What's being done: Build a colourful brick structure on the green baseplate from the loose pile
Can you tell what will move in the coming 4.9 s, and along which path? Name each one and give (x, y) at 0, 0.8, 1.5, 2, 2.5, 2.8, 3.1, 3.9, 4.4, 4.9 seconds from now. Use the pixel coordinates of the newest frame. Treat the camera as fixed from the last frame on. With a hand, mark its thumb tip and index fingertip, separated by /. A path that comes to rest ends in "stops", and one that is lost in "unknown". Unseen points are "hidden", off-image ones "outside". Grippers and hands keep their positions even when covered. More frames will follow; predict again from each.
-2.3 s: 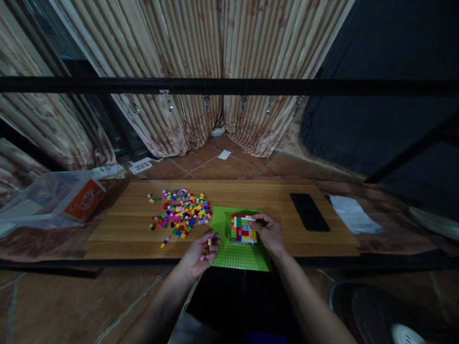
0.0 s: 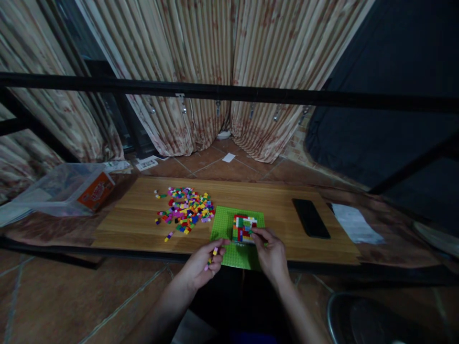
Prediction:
handful of small coloured bricks: (212, 257) (203, 246) (203, 248) (203, 248) (216, 257) (222, 259) (222, 260) (230, 274) stops
small green brick: (251, 232) (254, 225) (254, 223) hidden hidden hidden hidden hidden hidden hidden
left hand: (222, 242)/(226, 243) (209, 232)/(214, 236) (210, 232)/(215, 236) (210, 235)/(214, 237) (216, 236)/(225, 237) (221, 237)/(233, 238) (221, 238)/(233, 240) (239, 264)/(239, 267) (237, 265)/(236, 268) (235, 265)/(237, 268)
right hand: (253, 234)/(249, 231) (257, 225)/(256, 224) (257, 224)/(252, 224) (262, 228)/(251, 224) (244, 259)/(238, 252) (221, 279)/(218, 271) (232, 273)/(225, 265) (244, 264)/(236, 254) (242, 264)/(233, 256) (241, 265)/(233, 258)

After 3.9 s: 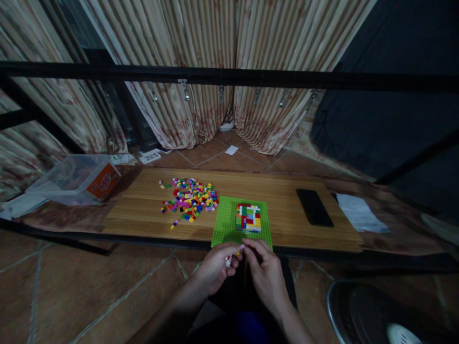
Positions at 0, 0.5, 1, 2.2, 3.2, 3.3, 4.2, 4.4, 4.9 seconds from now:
handful of small coloured bricks: (234, 257) (233, 257) (232, 258) (212, 260) (211, 269) (211, 274) (205, 268) (207, 263) (217, 261)
left hand: (243, 248)/(242, 251) (240, 249)/(240, 252) (239, 250)/(240, 252) (219, 250)/(222, 255) (219, 245)/(223, 268) (219, 245)/(225, 271) (208, 242)/(224, 255) (202, 238)/(219, 245) (221, 253)/(224, 254)
right hand: (247, 248)/(240, 239) (245, 248)/(237, 241) (244, 249)/(237, 243) (225, 246)/(222, 245) (224, 247)/(216, 257) (222, 249)/(213, 261) (225, 254)/(224, 260) (213, 264)/(215, 260) (217, 256)/(217, 264)

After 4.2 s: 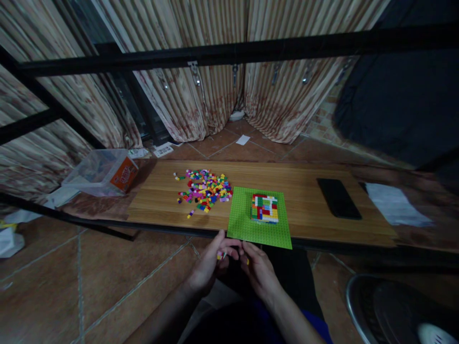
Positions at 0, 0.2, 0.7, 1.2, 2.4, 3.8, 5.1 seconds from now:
handful of small coloured bricks: (222, 256) (224, 251) (234, 250) (231, 252) (240, 249) hidden hidden
pale pinkish-white brick: hidden hidden (231, 256) (228, 256) (231, 254) hidden (213, 212)
left hand: (224, 231)/(240, 244) (217, 227)/(235, 234) (238, 242)/(240, 244) (236, 240)/(239, 250) (236, 247)/(235, 237) (212, 212)/(215, 209) (194, 217)/(196, 207)
right hand: (241, 243)/(240, 249) (230, 252)/(231, 248) (234, 245)/(233, 253) (235, 244)/(236, 257) (242, 236)/(241, 245) (217, 207)/(215, 209) (216, 204)/(214, 200)

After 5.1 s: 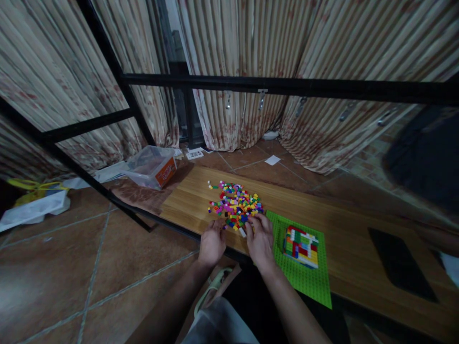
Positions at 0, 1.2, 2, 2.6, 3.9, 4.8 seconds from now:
small magenta brick: hidden hidden (242, 236) (298, 250) (301, 242) hidden
left hand: (222, 230)/(225, 220) (238, 237)/(240, 228) (240, 239)/(244, 232) (240, 233)/(241, 228) (239, 232)/(241, 228) (219, 219)/(220, 216)
right hand: (248, 224)/(246, 219) (255, 237)/(249, 235) (247, 239)/(240, 237) (302, 259)/(295, 250) (304, 242)/(303, 240) (311, 251)/(314, 244)

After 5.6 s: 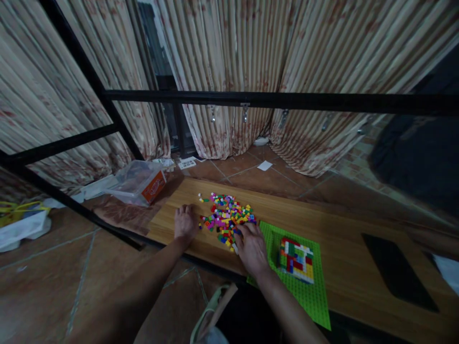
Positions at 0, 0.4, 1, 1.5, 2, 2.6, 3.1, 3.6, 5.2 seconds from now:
small purple brick: hidden hidden hidden hidden (249, 221) (302, 263) (298, 254) stops
right hand: (238, 234)/(234, 229) (236, 230)/(232, 231) (249, 234)/(243, 233) (255, 219)/(250, 220) (249, 220)/(246, 220) (300, 260)/(297, 255) (305, 258)/(296, 251) (308, 261)/(299, 254) (303, 259)/(296, 253)

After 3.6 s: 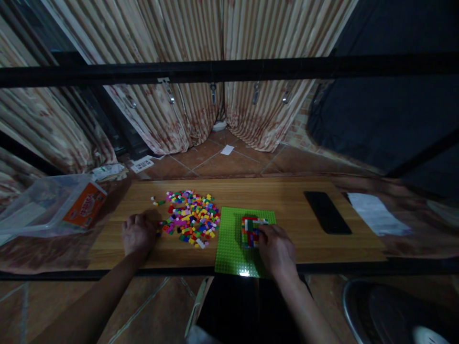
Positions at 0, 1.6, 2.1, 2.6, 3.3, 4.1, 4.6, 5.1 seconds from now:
right hand: (264, 233)/(257, 229) (259, 233)/(254, 229) (267, 236)/(265, 232) (265, 234)/(261, 233) (262, 231)/(259, 229) (260, 230)/(258, 227) (258, 227)/(259, 225) (234, 215)/(228, 214)

